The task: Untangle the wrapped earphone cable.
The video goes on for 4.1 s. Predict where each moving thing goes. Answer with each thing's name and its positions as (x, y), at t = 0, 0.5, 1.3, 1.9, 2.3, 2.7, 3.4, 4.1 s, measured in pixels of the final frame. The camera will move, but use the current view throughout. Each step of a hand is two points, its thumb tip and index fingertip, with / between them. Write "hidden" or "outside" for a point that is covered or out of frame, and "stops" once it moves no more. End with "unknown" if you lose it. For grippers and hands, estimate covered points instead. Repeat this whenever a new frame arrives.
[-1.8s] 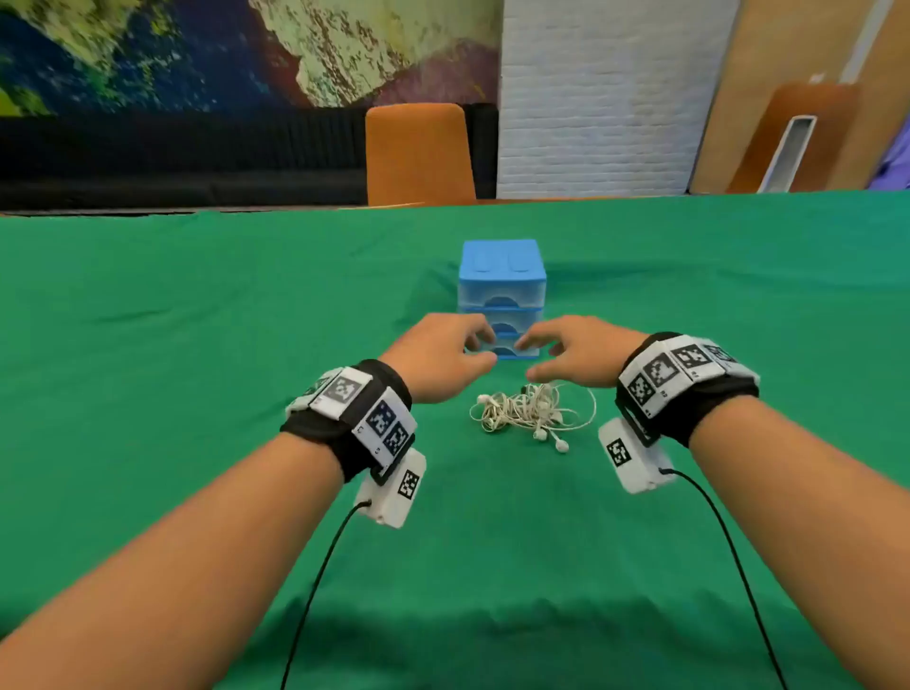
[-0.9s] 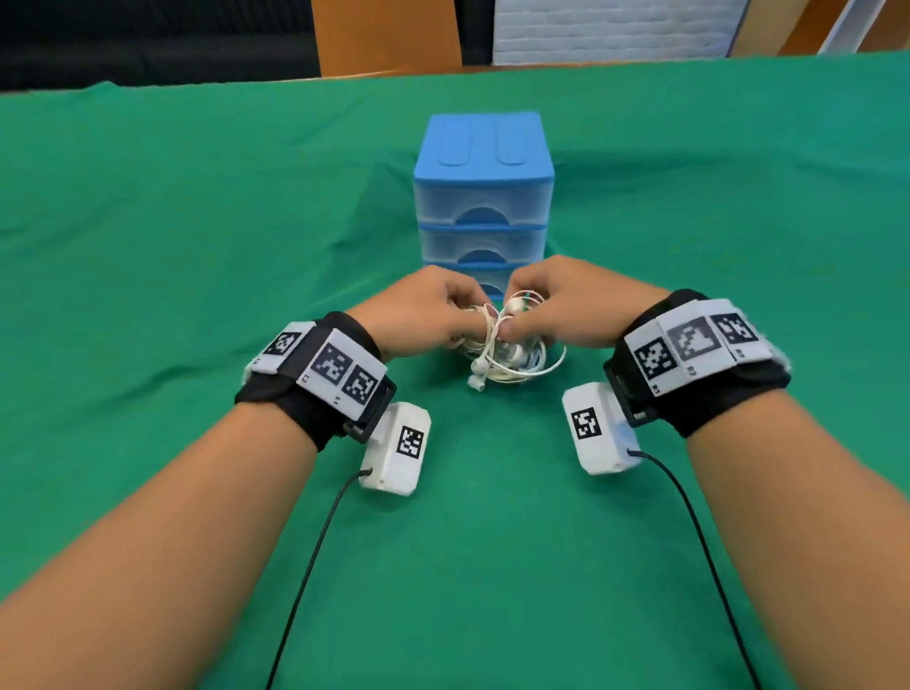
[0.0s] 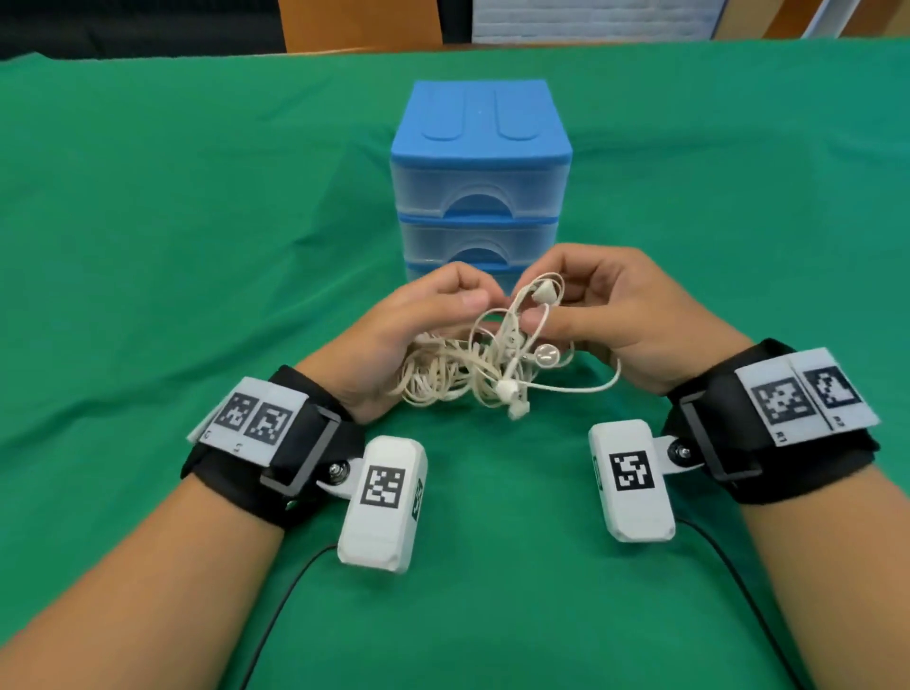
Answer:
tangled white earphones: (491, 359) (481, 357) (469, 343) (471, 338) (478, 343) (479, 352) (474, 369) (489, 368)
left hand: (489, 303)/(504, 306) (495, 333)/(510, 314) (480, 320)/(477, 287) (457, 284)/(490, 277) (484, 310)/(481, 295) (490, 308)/(481, 305) (489, 303)/(481, 305) (494, 314)/(498, 295)
right hand: (521, 325)/(525, 300) (561, 328)/(526, 292) (550, 303)/(557, 279) (542, 290)/(543, 302) (535, 303)/(533, 310) (558, 241)/(568, 281) (495, 305)/(499, 321) (531, 276)/(536, 282)

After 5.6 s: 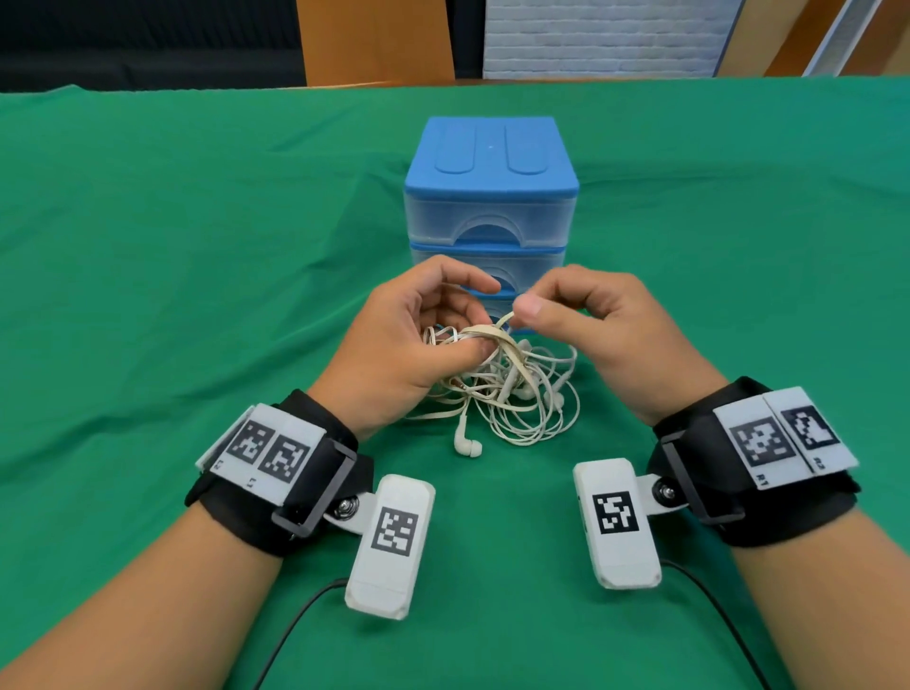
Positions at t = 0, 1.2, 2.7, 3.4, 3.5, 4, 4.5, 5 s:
tangled white earphones: (505, 378) (497, 374) (497, 395) (500, 375) (502, 379) (500, 377) (503, 375) (510, 390)
left hand: (494, 347)/(491, 292) (493, 337)/(491, 339) (512, 356)/(510, 296) (487, 335)/(494, 308) (502, 345)/(500, 320) (493, 327)/(485, 323) (476, 308)/(472, 311) (514, 372)/(504, 318)
right hand: (517, 304)/(517, 330) (535, 309)/(542, 325) (515, 353)/(508, 324) (518, 336)/(510, 320) (518, 335)/(510, 319) (523, 339)/(515, 318) (541, 332)/(528, 311) (535, 323)/(536, 304)

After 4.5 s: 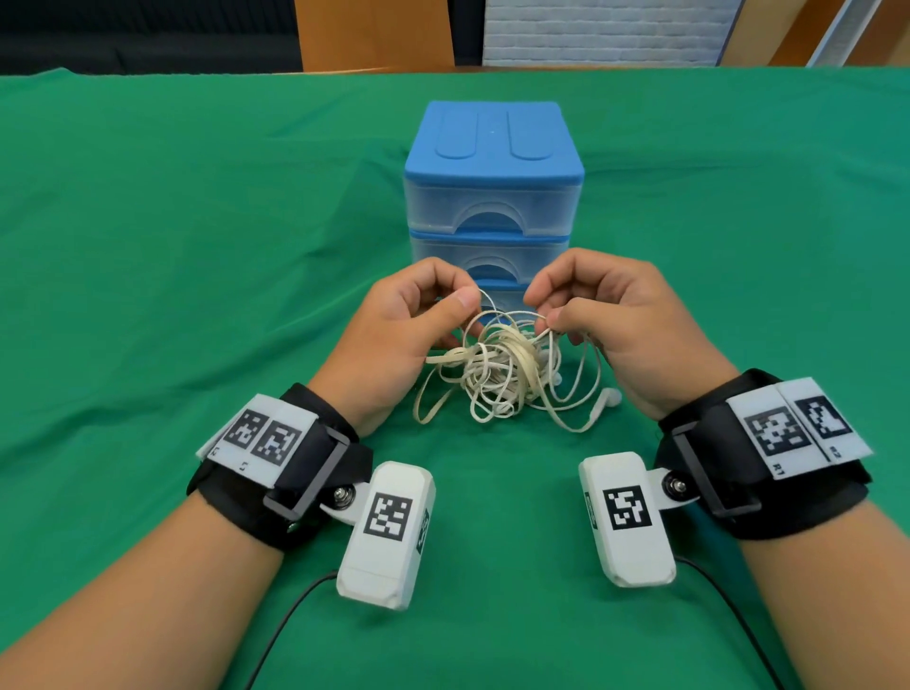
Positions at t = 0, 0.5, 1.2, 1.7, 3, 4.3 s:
tangled white earphones: (505, 367) (512, 382) (485, 347) (483, 349) (497, 376) (520, 359)
left hand: (478, 298)/(474, 301) (517, 363)/(507, 308) (467, 284)/(464, 281) (470, 284)/(476, 284) (497, 324)/(507, 312) (460, 293)/(476, 300)
right hand: (544, 323)/(531, 301) (538, 314)/(540, 294) (540, 316)/(539, 333) (513, 342)/(522, 332) (526, 312)/(536, 292) (610, 309)/(608, 307)

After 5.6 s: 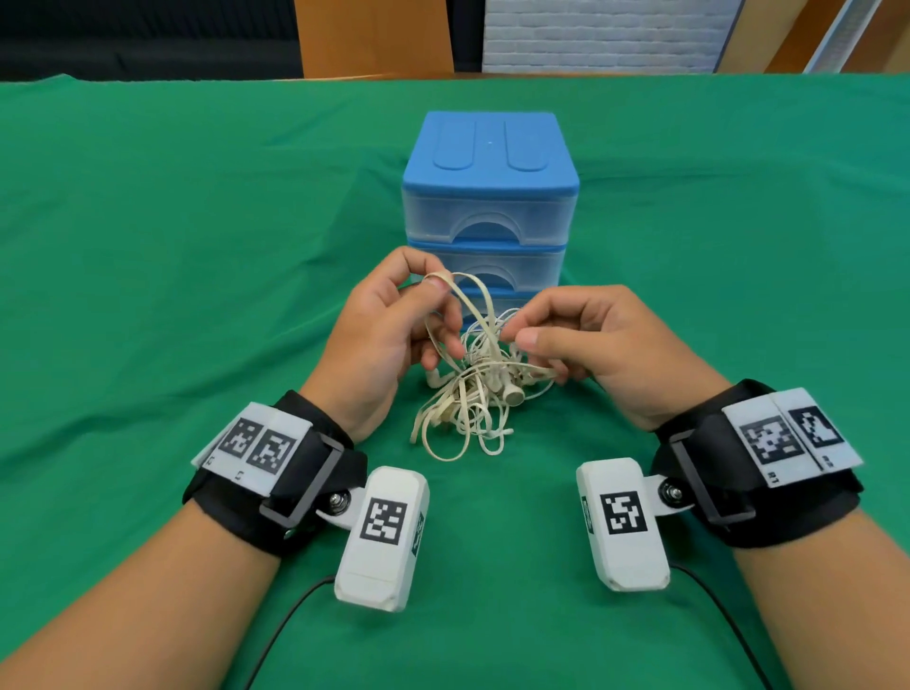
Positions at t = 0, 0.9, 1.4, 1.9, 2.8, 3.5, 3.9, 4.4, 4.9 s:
tangled white earphones: (479, 376) (501, 352) (484, 369) (483, 368) (487, 376) (485, 373) (471, 375) (465, 376) (498, 372)
left hand: (442, 283)/(440, 285) (474, 305)/(466, 315) (449, 275)/(473, 328) (431, 263)/(456, 323) (479, 334)/(492, 333) (488, 341)/(502, 328) (486, 333)/(482, 342) (471, 309)/(486, 310) (467, 299)/(462, 308)
right hand: (515, 343)/(511, 342) (574, 262)/(550, 265) (574, 258)/(549, 275) (572, 278)/(600, 328) (562, 251)/(543, 260) (640, 237)/(636, 233) (618, 252)/(608, 251) (618, 226)/(566, 258) (582, 271)/(562, 303)

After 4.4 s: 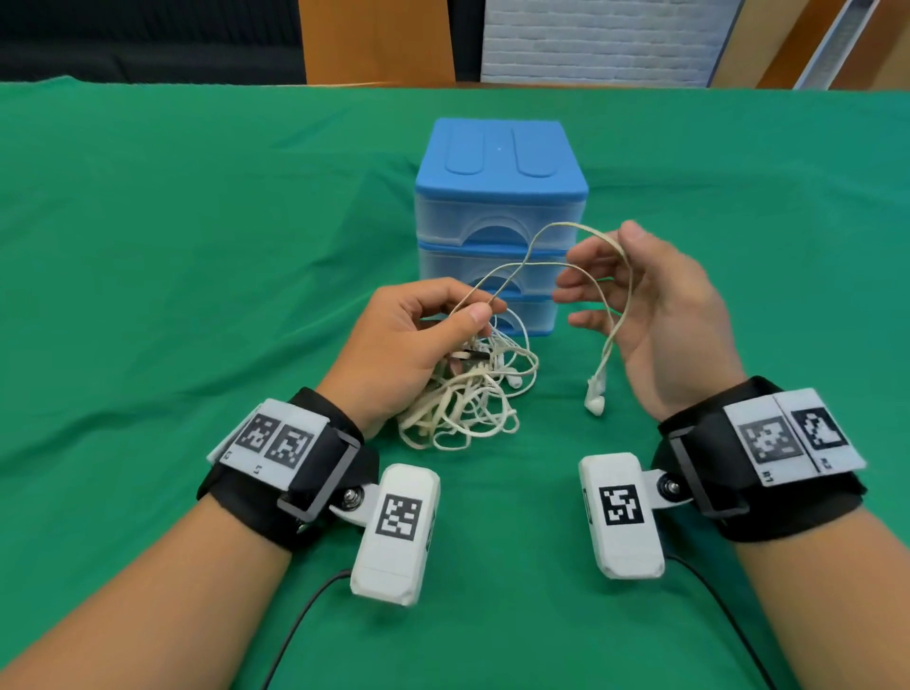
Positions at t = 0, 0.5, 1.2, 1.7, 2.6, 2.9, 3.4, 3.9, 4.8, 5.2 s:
tangled white earphones: (475, 376) (508, 372) (493, 379) (517, 366) (501, 345) (495, 343) (510, 350) (502, 372) (489, 362) (483, 362)
left hand: (482, 311)/(496, 311) (478, 301)/(474, 309) (467, 316)/(462, 317) (486, 371)/(491, 358) (502, 346)/(503, 331) (507, 346)/(493, 329) (502, 343)/(494, 330) (504, 296)/(482, 295) (474, 341)/(500, 307) (464, 334)/(492, 328)
right hand: (627, 231)/(575, 261) (594, 274)/(573, 304) (530, 332)/(524, 339) (597, 251)/(592, 265) (524, 311)/(538, 323) (519, 339)/(523, 324) (525, 326)/(529, 313) (527, 301)/(537, 280) (594, 253)/(589, 224) (604, 276)/(637, 167)

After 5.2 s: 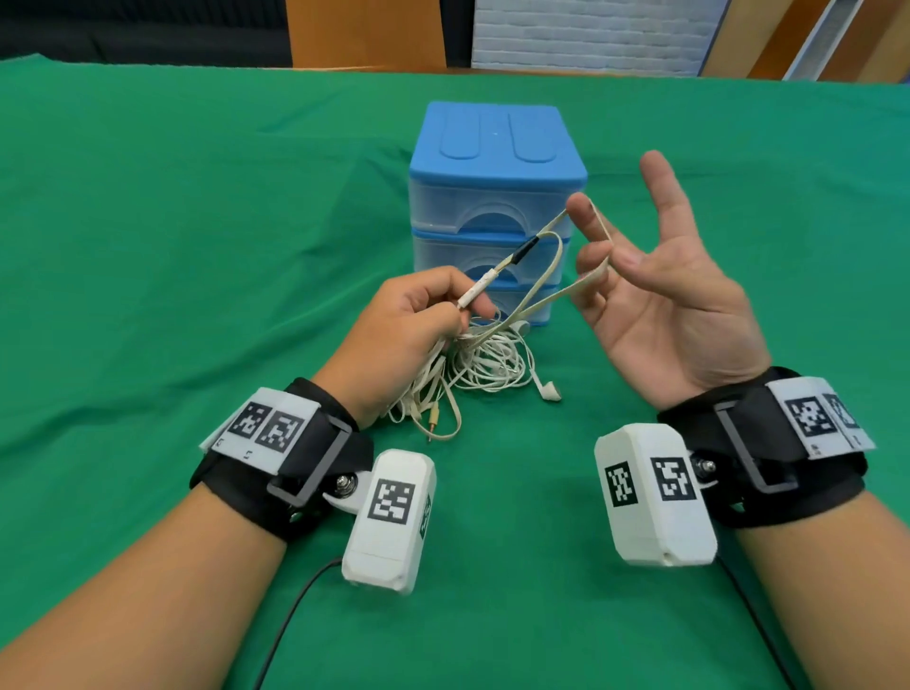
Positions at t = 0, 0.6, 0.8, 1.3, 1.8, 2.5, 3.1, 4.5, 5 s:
tangled white earphones: (481, 351) (481, 360) (475, 359) (470, 351) (486, 351) (486, 327) (453, 328) (464, 327) (474, 342)
left hand: (461, 323)/(490, 317) (483, 338)/(482, 315) (495, 326)/(488, 316) (486, 304)/(478, 297) (488, 318)/(488, 310) (453, 305)/(464, 306) (422, 293)/(439, 294) (441, 264)/(458, 280) (477, 282)/(482, 292)
right hand: (606, 263)/(639, 151) (624, 213)/(667, 121) (600, 235)/(605, 163) (577, 280)/(576, 283) (552, 265)/(549, 273) (675, 205)/(663, 210) (639, 222)/(625, 246) (636, 210)/(643, 250) (486, 281)/(489, 287)

